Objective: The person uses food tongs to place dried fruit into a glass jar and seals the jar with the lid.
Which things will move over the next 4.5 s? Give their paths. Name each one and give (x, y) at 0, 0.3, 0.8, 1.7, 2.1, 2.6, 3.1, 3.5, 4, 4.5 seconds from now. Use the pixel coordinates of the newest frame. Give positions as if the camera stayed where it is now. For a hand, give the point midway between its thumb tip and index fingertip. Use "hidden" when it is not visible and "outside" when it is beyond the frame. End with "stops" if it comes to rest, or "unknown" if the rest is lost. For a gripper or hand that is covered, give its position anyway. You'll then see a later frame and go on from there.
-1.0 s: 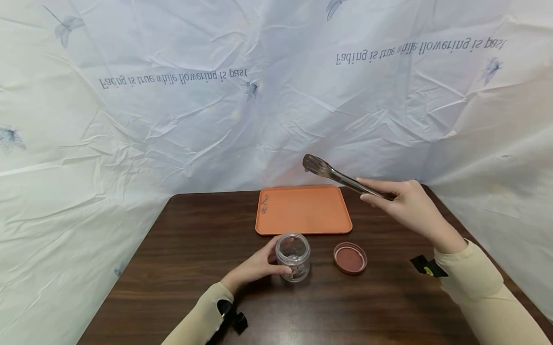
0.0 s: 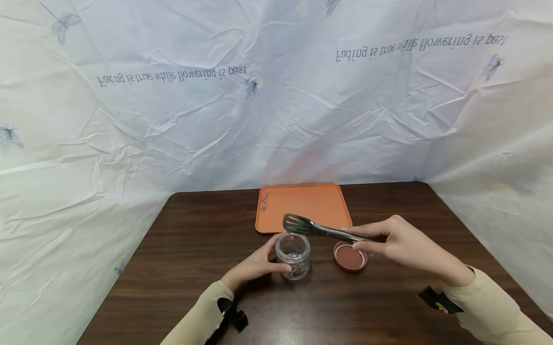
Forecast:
metal food tongs: (324, 231) (322, 242) (322, 249) (321, 247) (318, 218) (308, 188) (291, 188) (286, 194) (284, 197) (281, 197)
right hand: (352, 242) (347, 252) (340, 257) (339, 255) (339, 225) (327, 194) (303, 193) (293, 197) (292, 201) (289, 201)

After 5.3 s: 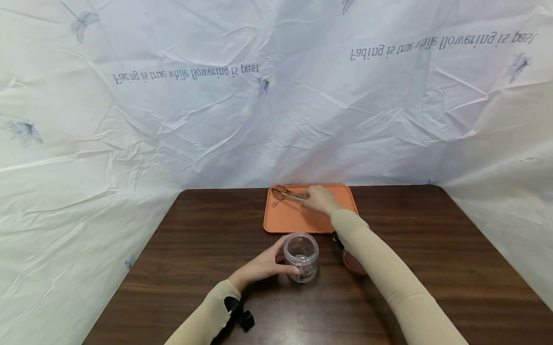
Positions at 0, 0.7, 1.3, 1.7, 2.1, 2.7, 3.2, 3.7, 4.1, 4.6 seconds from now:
metal food tongs: (293, 196) (305, 193) (299, 200) (301, 201) (302, 200) (302, 194) (300, 200) (303, 200) (301, 200) (298, 202)
right hand: (302, 202) (315, 198) (312, 210) (312, 207) (313, 206) (314, 201) (311, 207) stops

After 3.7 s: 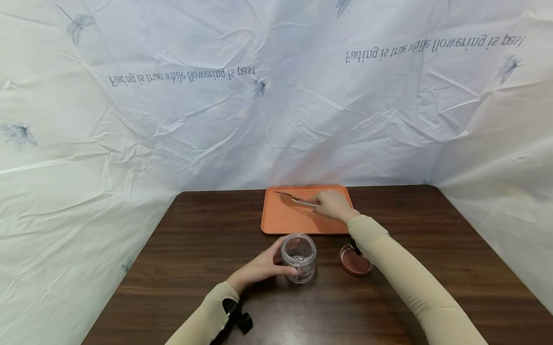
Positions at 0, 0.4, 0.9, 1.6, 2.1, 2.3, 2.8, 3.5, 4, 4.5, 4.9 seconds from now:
metal food tongs: (300, 201) (298, 201) (295, 203) (291, 202) (298, 204) (299, 204) (301, 203) (320, 172) (340, 161) (345, 177) (322, 198)
curved dried fruit strip: hidden hidden hidden hidden hidden hidden hidden hidden (301, 154) (288, 209) (288, 209)
right hand: (311, 208) (310, 210) (308, 208) (299, 211) (305, 216) (306, 217) (308, 214) (324, 183) (348, 178) (351, 193) (333, 212)

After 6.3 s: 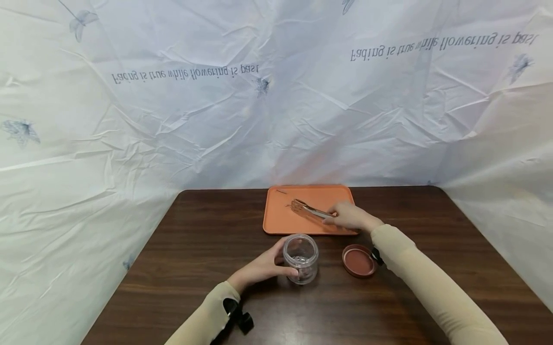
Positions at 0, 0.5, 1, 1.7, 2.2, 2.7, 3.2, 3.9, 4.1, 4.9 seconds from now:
metal food tongs: (317, 212) (320, 208) (336, 167) (349, 157) (377, 161) (369, 202) (361, 228) (351, 244) (350, 245) (335, 228)
curved dried fruit strip: (289, 206) (291, 205) (301, 148) (302, 129) (312, 125) (305, 181) (301, 215) (297, 240) (296, 242) hidden
right hand: (325, 223) (328, 216) (343, 178) (365, 178) (398, 191) (395, 224) (386, 247) (374, 261) (373, 263) (356, 240)

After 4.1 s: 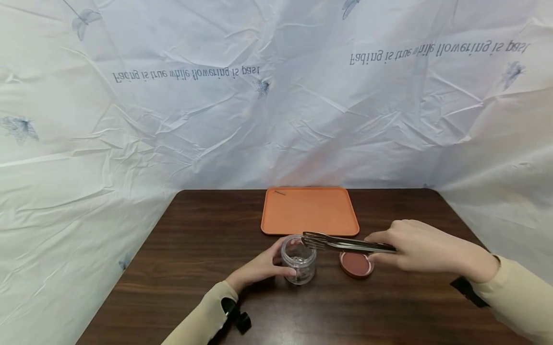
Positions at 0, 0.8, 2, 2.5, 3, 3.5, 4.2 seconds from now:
metal food tongs: (348, 244) (334, 228) (299, 183) (295, 193) (295, 196) stops
right hand: (371, 262) (355, 240) (310, 193) (303, 203) (303, 210) stops

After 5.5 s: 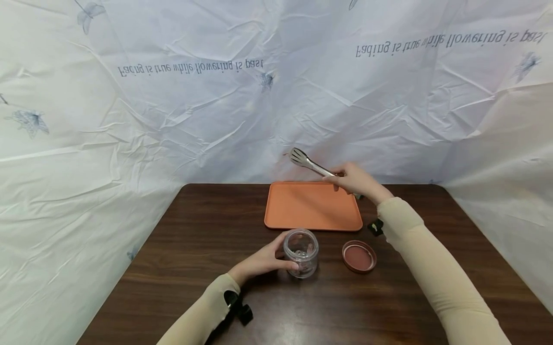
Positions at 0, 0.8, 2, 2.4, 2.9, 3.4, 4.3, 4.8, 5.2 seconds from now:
metal food tongs: (319, 170) (355, 191) (346, 238) (344, 239) (343, 239) (347, 211) (389, 165) (390, 171) (390, 183)
thin dried fruit strip: (286, 154) (302, 173) (297, 235) (296, 238) hidden hidden hidden hidden hidden
right hand: (326, 182) (371, 209) (364, 253) (362, 254) (361, 256) (367, 224) (398, 179) (399, 183) (401, 194)

